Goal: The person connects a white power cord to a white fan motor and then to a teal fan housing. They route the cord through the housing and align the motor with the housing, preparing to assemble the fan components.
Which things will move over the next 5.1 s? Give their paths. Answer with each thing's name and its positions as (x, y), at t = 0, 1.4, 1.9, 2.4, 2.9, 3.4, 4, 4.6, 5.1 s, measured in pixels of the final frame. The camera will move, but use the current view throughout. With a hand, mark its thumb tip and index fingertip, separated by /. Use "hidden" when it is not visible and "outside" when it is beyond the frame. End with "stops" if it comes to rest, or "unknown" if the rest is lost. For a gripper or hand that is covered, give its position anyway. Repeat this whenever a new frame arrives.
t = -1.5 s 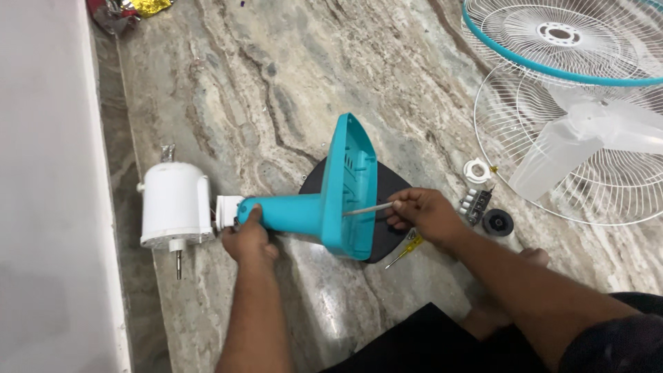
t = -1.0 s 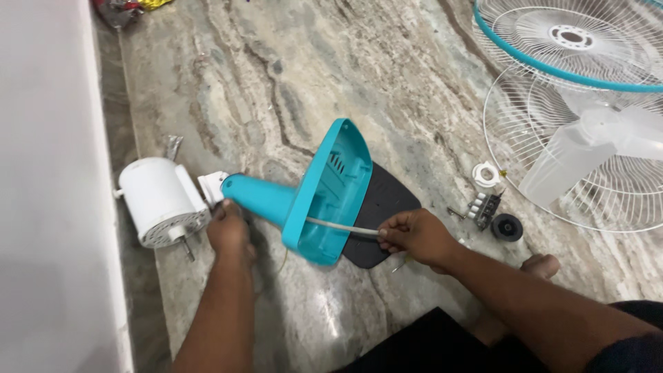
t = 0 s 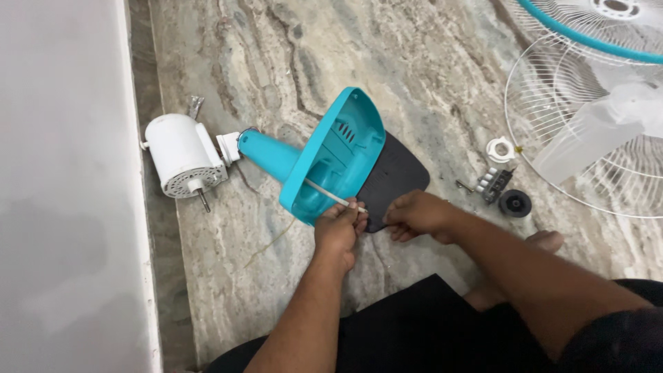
teal fan housing: (313, 162) (313, 162) (313, 162) (313, 162) (317, 154) (335, 145) (353, 145) (444, 156) (434, 161)
white fan motor: (185, 156) (185, 156) (185, 156) (185, 156) (185, 156) (185, 160) (211, 167) (289, 202) (273, 215)
white power cord: (335, 197) (330, 195) (340, 187) (340, 187) (340, 187) (372, 165) (399, 163) hidden hidden
yellow screwdriver: (423, 210) (423, 210) (423, 210) (425, 212) (458, 196) stops
left hand: (354, 204)/(356, 201) (355, 202)/(352, 199) (352, 229)/(335, 235) (301, 238)/(297, 233) (295, 215)/(290, 174) (214, 197)/(187, 207) (234, 214)/(234, 218) (303, 266)/(299, 262) (298, 227)/(265, 227)
right hand: (387, 217)/(387, 224) (375, 215)/(378, 228) (419, 187)/(426, 186) (446, 208)/(443, 198) (388, 198)/(391, 181) (356, 227)/(359, 187) (385, 207)/(384, 197) (482, 201)/(488, 173) (453, 184)/(464, 175)

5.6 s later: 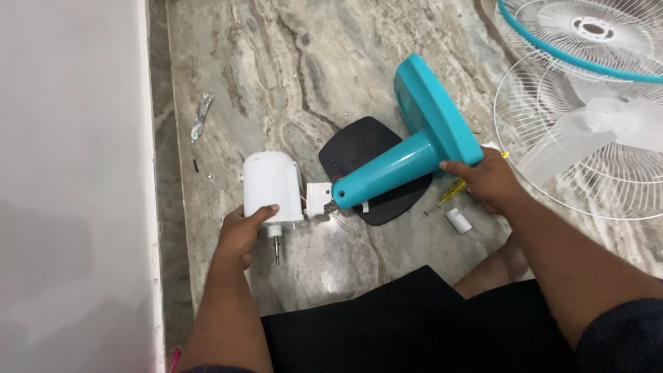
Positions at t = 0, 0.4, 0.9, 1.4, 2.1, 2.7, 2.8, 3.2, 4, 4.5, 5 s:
pull string with white tab: (365, 206) (365, 206) (365, 206) (365, 206) (365, 206) (365, 206) (365, 206) (365, 206) (365, 206) (365, 206) (371, 219)
left hand: (275, 210)/(265, 206) (273, 204)/(268, 205) (279, 208)/(268, 202) (315, 206)/(305, 162) (319, 206)/(308, 162) (322, 208)/(313, 164) (326, 208)/(314, 169) (352, 249)/(345, 210) (335, 246)/(319, 242) (361, 243)/(372, 209) (368, 231)/(363, 232)
right hand: (447, 167)/(450, 166) (447, 156)/(449, 149) (440, 162)/(443, 152) (435, 160)/(436, 156) (425, 171)/(428, 161) (450, 201)/(462, 181) (453, 208)/(459, 190) (467, 193)/(459, 183) (458, 224)/(464, 207) (421, 232)/(432, 211) (415, 227)/(420, 214)

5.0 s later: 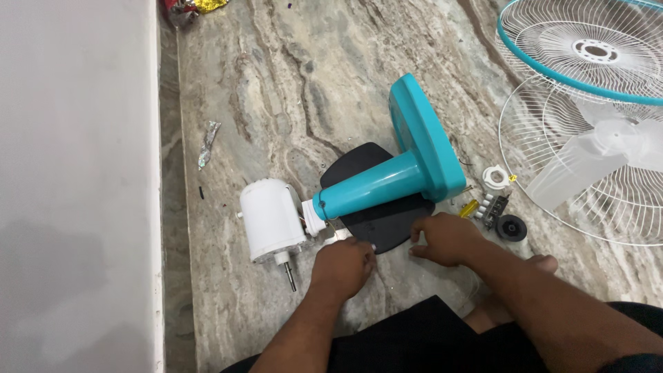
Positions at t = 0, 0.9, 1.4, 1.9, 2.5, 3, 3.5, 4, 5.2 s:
teal fan housing: (411, 164) (411, 164) (411, 164) (411, 164) (411, 164) (411, 164) (405, 162) (349, 133) (327, 130)
white fan motor: (272, 220) (272, 220) (267, 219) (264, 219) (263, 218) (262, 223) (268, 220) (239, 221) (239, 236)
black base plate: (375, 198) (375, 198) (375, 198) (375, 198) (375, 198) (375, 198) (375, 198) (375, 198) (425, 162)
pull string with white tab: (372, 248) (343, 287) stops
small metal bolt: (469, 188) hidden hidden (318, 204) (319, 205) (320, 205) (320, 205) (286, 188) (276, 196)
left hand: (369, 261)/(364, 262) (320, 236)/(309, 229) (324, 226)/(313, 199) (319, 228)/(308, 210) (318, 229)/(308, 208) (321, 221)/(305, 198) (327, 236)/(312, 194) (294, 216)/(273, 187) (347, 237)/(343, 232)
right hand: (417, 256)/(422, 241) (476, 205)/(473, 198) (404, 183)/(408, 179) (323, 209)/(322, 205) (326, 216)/(317, 209) (387, 263)/(385, 258) (459, 214)/(473, 192) (430, 215)/(422, 182) (382, 224)/(378, 197)

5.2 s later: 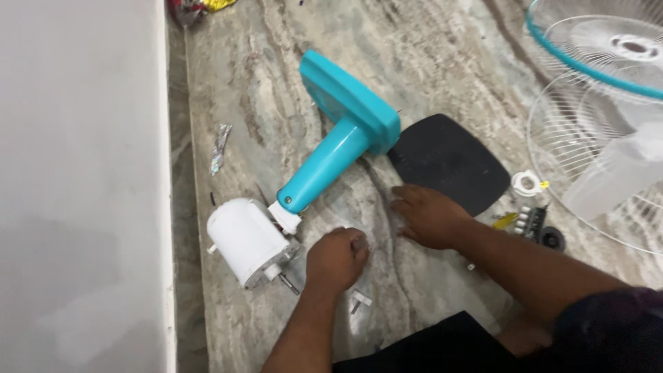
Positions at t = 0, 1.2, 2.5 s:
teal fan housing: (343, 132) (343, 132) (367, 131)
left hand: (365, 246)/(360, 240) (329, 216)/(333, 222) (305, 201)/(317, 200)
right hand: (401, 232)/(397, 202) (456, 212)/(451, 209) (427, 220)/(425, 213)

